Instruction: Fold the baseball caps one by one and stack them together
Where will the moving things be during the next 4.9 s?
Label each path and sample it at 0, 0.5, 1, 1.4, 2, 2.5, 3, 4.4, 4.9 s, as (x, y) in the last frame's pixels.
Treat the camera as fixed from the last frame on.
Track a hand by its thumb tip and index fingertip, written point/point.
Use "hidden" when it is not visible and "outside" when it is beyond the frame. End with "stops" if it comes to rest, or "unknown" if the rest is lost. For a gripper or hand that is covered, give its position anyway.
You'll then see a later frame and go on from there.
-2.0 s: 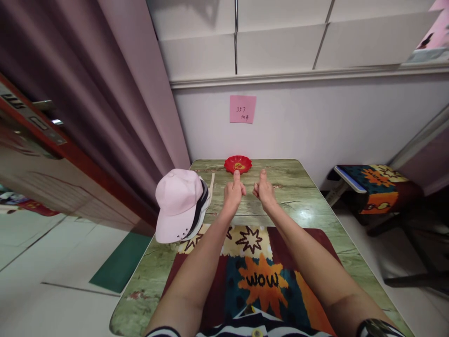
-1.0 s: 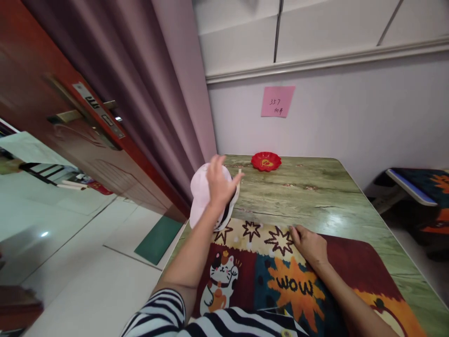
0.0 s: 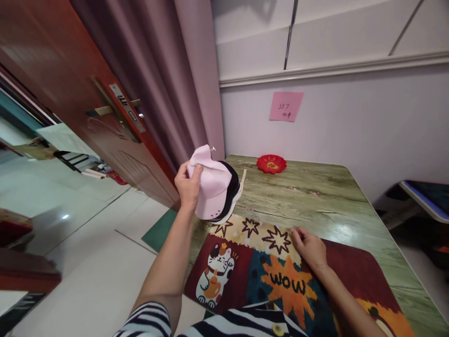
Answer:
pink baseball cap: (210, 181) (274, 207) (284, 215) (280, 206) (280, 214) (281, 214) (280, 218) stops
left hand: (201, 166)/(196, 163) (258, 205)/(257, 197) (267, 195)/(264, 198) (277, 181)/(273, 180) (284, 192)/(284, 189) (282, 194)/(281, 186) (284, 198)/(280, 188) (286, 202)/(285, 191) (280, 200)/(281, 190)
right hand: (291, 230)/(296, 239) (286, 186)/(282, 181) (306, 181)/(300, 180) (312, 182)/(304, 184) (285, 190)/(284, 194) (298, 186)/(289, 188) (289, 189)/(288, 195) (284, 194)/(285, 198) (281, 192)/(282, 200)

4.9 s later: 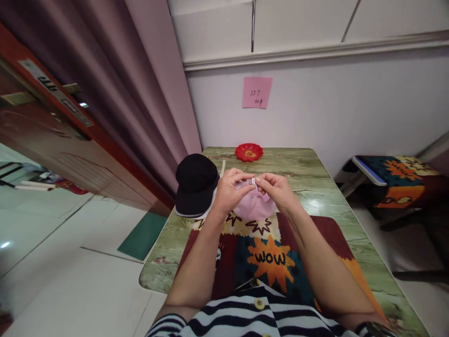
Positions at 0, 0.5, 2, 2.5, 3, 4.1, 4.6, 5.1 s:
pink baseball cap: (256, 205) (251, 206) (250, 195) (251, 200) (250, 200) (257, 200) stops
left hand: (256, 186)/(256, 176) (247, 183)/(249, 177) (243, 179)/(239, 180) (246, 181)/(243, 184) (250, 181)/(246, 186) (257, 188)/(258, 179) stops
right hand: (255, 178)/(257, 186) (249, 183)/(246, 182) (259, 189)/(255, 184) (250, 188)/(248, 181) (249, 184)/(248, 186) (258, 174)/(260, 181) (257, 174)/(259, 178) (258, 181)/(261, 184)

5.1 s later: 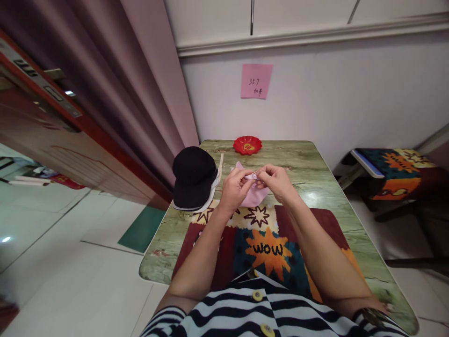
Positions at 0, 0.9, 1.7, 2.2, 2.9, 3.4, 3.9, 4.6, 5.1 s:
pink baseball cap: (254, 193) (257, 193) (255, 196) (249, 194) (249, 194) (252, 191) (256, 191) (264, 197) (307, 140)
left hand: (252, 180)/(256, 174) (255, 181)/(257, 175) (254, 183)/(254, 180) (243, 185)/(239, 174) (249, 184)/(246, 187) (239, 180)/(243, 179) (235, 182)/(236, 174) (234, 186)/(237, 189) (247, 188)/(249, 191)
right hand: (256, 174)/(259, 177) (254, 179)/(257, 178) (252, 181)/(255, 184) (250, 184)/(249, 180) (252, 185)/(250, 184) (274, 185)/(264, 176) (270, 187)/(267, 181) (289, 186)/(270, 195) (316, 169)/(320, 165)

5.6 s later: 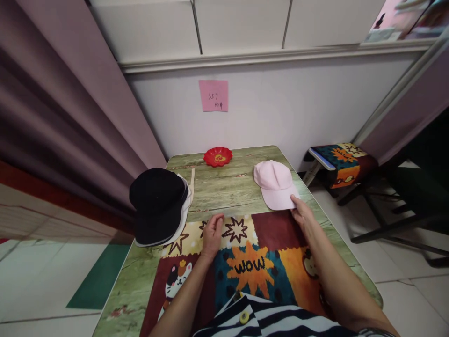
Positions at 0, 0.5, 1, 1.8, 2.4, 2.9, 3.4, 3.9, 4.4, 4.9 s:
black baseball cap: (158, 203) (158, 203) (158, 203) (164, 205) (152, 196) (219, 196) (228, 221) (229, 220) (222, 224) (224, 223)
left hand: (221, 220)/(224, 216) (222, 221)/(224, 218) (223, 222)/(225, 218) (156, 182)/(139, 179) (128, 185)/(128, 189) (209, 214)/(206, 209) (219, 214)/(220, 205) (227, 205)/(226, 203) (221, 203)/(219, 201) (223, 207)/(224, 198)
right hand: (288, 195)/(292, 196) (285, 196)/(302, 189) (268, 202)/(286, 187) (234, 222)/(234, 214) (229, 220)/(231, 210) (236, 176)/(235, 168) (243, 188)/(237, 192) (245, 195)/(245, 203) (220, 205)/(227, 208) (223, 200)/(229, 205)

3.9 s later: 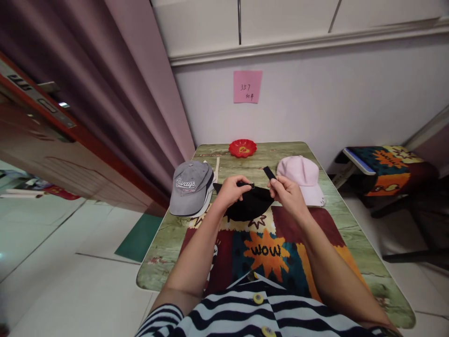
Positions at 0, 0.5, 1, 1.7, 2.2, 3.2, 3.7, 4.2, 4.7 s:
left hand: (251, 189)/(249, 187) (247, 183)/(245, 182) (249, 187)/(250, 180) (248, 186)/(245, 178) (248, 193)/(246, 184) (246, 187)/(239, 190) (240, 185)/(232, 189) (244, 194)/(239, 185) (245, 190)/(242, 182)
right hand: (270, 179)/(268, 187) (247, 184)/(252, 189) (250, 180)/(254, 187) (249, 180)/(251, 189) (248, 188)/(252, 197) (240, 190)/(240, 187) (244, 195)/(238, 187) (247, 183)/(247, 185) (245, 179)/(249, 186)

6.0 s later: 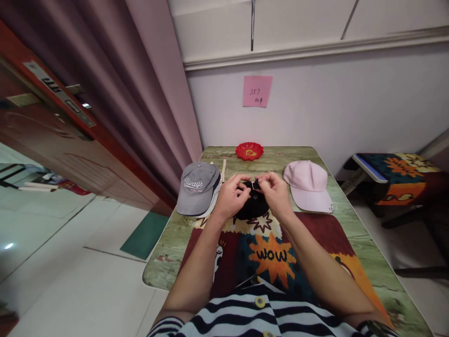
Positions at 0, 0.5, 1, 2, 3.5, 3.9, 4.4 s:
black baseball cap: (253, 204) (252, 202) (252, 203) (251, 205) (249, 205) (246, 205) (243, 205)
left hand: (250, 190)/(253, 181) (251, 187)/(250, 181) (247, 189)/(252, 183) (250, 196)/(254, 192) (249, 194)/(248, 187) (244, 193)/(244, 185) (241, 188)/(237, 178)
right hand: (258, 179)/(261, 184) (255, 177)/(257, 181) (252, 181)/(258, 186) (251, 195)/(255, 191) (251, 194)/(249, 187) (246, 194)/(245, 186) (247, 193)/(242, 186)

